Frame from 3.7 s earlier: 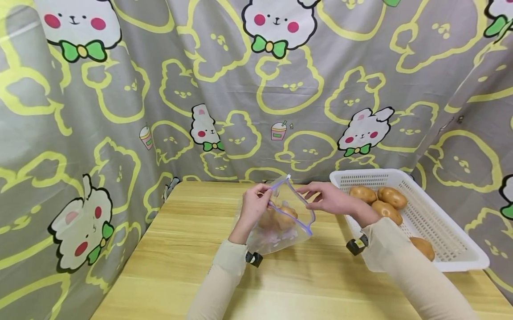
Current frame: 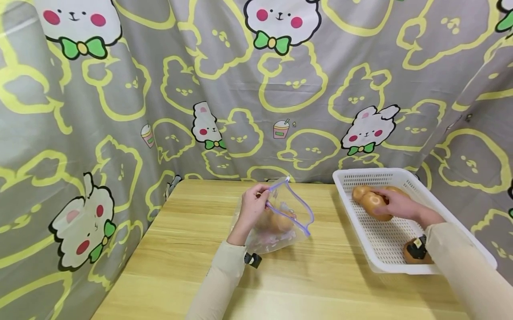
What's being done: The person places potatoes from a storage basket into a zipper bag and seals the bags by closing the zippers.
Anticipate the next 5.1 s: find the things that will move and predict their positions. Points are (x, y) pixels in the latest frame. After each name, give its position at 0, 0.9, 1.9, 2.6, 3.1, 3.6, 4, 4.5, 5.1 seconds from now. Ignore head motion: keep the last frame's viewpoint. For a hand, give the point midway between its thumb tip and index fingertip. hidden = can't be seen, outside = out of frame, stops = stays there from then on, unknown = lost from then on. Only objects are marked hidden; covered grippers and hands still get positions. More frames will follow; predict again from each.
brown potato: (376, 206) (352, 200) (320, 199) (305, 202) (297, 203) (293, 202) (290, 201) (274, 205) (274, 205)
right hand: (373, 202) (349, 197) (316, 198) (301, 200) (294, 202) (291, 201) (293, 199) (296, 198) (323, 185)

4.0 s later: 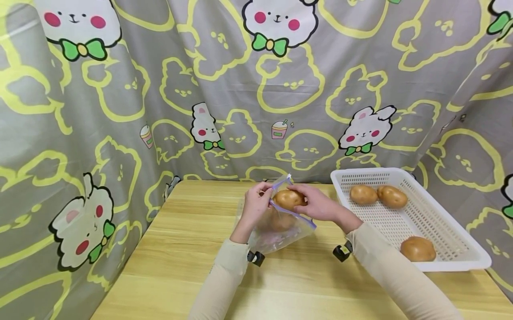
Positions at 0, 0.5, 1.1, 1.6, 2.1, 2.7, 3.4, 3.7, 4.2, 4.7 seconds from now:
brown potato: (288, 200) (272, 204) stops
right hand: (291, 199) (294, 198) (321, 185) (350, 184) (359, 190) (362, 192) (361, 194) (361, 196) (360, 200) (361, 204)

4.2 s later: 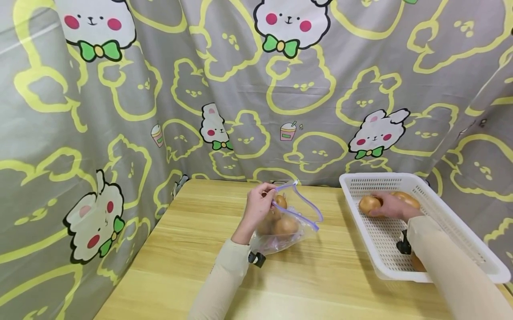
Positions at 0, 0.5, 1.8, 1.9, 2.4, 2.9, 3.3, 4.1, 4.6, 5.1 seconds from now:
brown potato: (371, 205) (373, 207) (352, 199) (349, 200) (336, 202) (324, 204) (315, 207) (305, 216) (299, 219) (296, 221)
right hand: (370, 205) (371, 209) (348, 200) (345, 200) (332, 203) (325, 202) (313, 205) (303, 214) (302, 216) (298, 220)

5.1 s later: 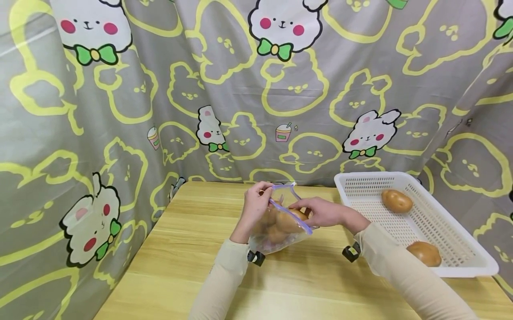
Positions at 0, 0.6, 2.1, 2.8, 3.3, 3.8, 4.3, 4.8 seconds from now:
oblong brown potato: (397, 201) (397, 201) (397, 201) (393, 200) (391, 202) (390, 204) (387, 205) (375, 199)
right hand: (294, 219) (296, 213) (377, 189) (389, 195) (390, 199) (390, 203) (385, 205) (373, 199)

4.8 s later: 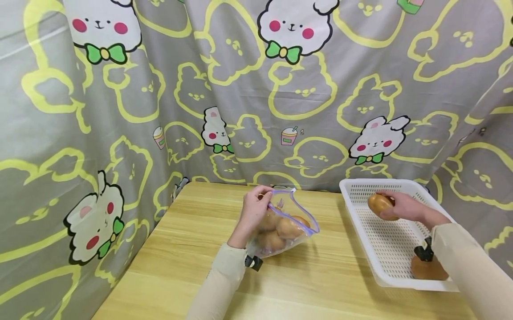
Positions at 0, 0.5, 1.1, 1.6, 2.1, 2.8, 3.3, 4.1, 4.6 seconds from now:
oblong brown potato: (383, 206) (371, 201) (352, 203) (339, 204) (323, 205) (307, 212) (304, 215) (296, 215) (294, 215)
right hand: (380, 206) (369, 202) (350, 203) (337, 204) (323, 207) (306, 213) (303, 216) (295, 216) (292, 216)

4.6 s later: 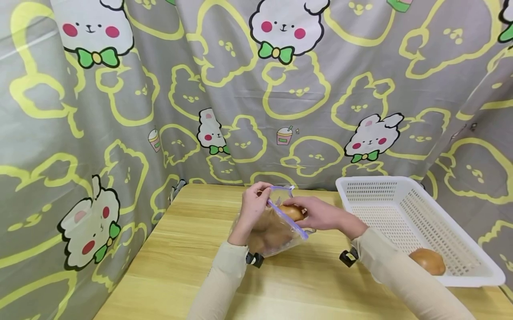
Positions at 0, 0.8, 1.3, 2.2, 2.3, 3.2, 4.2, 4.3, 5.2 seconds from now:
oblong brown potato: (289, 214) (285, 226) stops
plump brown potato: (427, 262) (427, 262) (427, 262) (427, 262) (427, 262) (427, 262) (421, 265) (420, 265) (407, 249)
right hand: (288, 216) (293, 216) (314, 212) (396, 232) (399, 236) (413, 250) (420, 258) (421, 259) (411, 242)

